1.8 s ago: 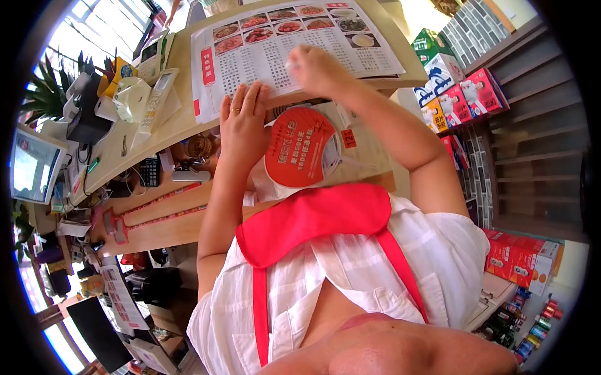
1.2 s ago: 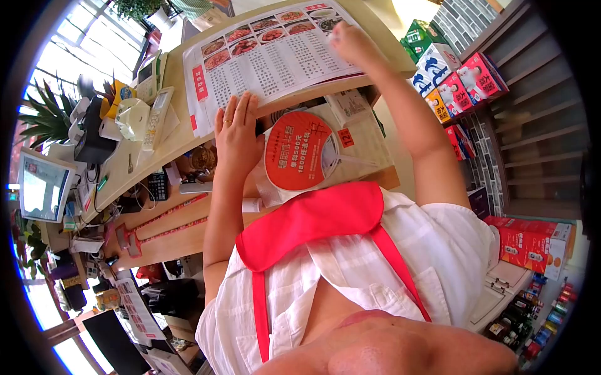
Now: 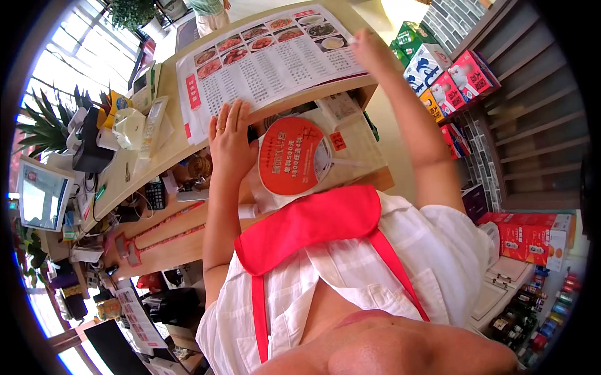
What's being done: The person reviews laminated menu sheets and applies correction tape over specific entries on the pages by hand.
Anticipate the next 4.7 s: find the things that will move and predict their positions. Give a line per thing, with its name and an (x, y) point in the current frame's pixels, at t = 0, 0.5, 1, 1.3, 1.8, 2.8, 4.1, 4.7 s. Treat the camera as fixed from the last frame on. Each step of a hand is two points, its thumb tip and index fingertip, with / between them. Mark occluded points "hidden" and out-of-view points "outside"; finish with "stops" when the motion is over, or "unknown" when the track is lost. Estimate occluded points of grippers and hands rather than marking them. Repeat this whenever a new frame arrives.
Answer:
small white eraser-like correction tool: (352, 40) (399, 55) (381, 87) (332, 124) (224, 193) (153, 243) (246, 208) (333, 155)
laminated menu sheet: (139, 317) (139, 317) (139, 317) (139, 317) (139, 317) (138, 315) (100, 311) (205, 117)
left hand: (250, 137)/(246, 105) (248, 139)/(243, 105) (239, 127)/(233, 108) (197, 226)/(184, 217) (181, 327)/(179, 331) (166, 344)/(168, 346) outside/(118, 363) (156, 236)/(164, 207)
right hand: (350, 43)/(357, 39) (394, 52)/(400, 50) (382, 90)/(381, 85) (333, 128)/(326, 118) (226, 198)/(221, 188) (153, 246)/(151, 238) (247, 213)/(245, 205) (338, 153)/(324, 143)

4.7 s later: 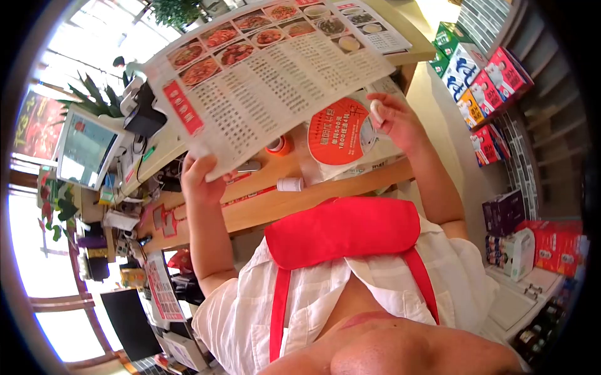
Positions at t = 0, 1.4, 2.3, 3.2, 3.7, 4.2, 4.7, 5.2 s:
small white eraser-like correction tool: (377, 109) (357, 30) (357, 31) (356, 28) (357, 27) (357, 28) stops
laminated menu sheet: (263, 80) (310, 53) stops
left hand: (207, 157)/(220, 135) (350, 49)/(350, 37) stops
right hand: (380, 105)/(369, 99) (357, 29)/(358, 26) (354, 32)/(355, 26) stops

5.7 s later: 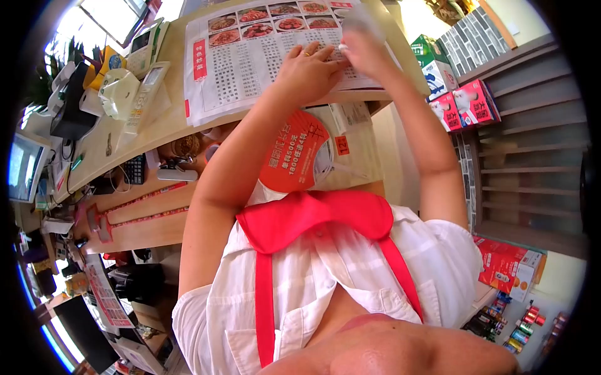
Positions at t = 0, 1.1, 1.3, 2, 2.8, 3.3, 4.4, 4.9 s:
small white eraser-like correction tool: (343, 48) (385, 53) (384, 49) (380, 52) (406, 48) (371, 51) (309, 52) (313, 52)
left hand: (336, 72)/(344, 60) (339, 72)/(346, 61) (339, 72)/(346, 62) (340, 72)/(346, 61) (339, 72)/(344, 61) (281, 66)/(279, 42) (280, 82)/(283, 58) (281, 84)/(291, 69)
right hand: (346, 42)/(347, 38) (385, 51)/(388, 45) (382, 50)/(384, 44) (379, 47)/(384, 40) (400, 44)/(406, 41) (367, 51)/(373, 45) (305, 55)/(307, 46) (308, 57)/(311, 48)

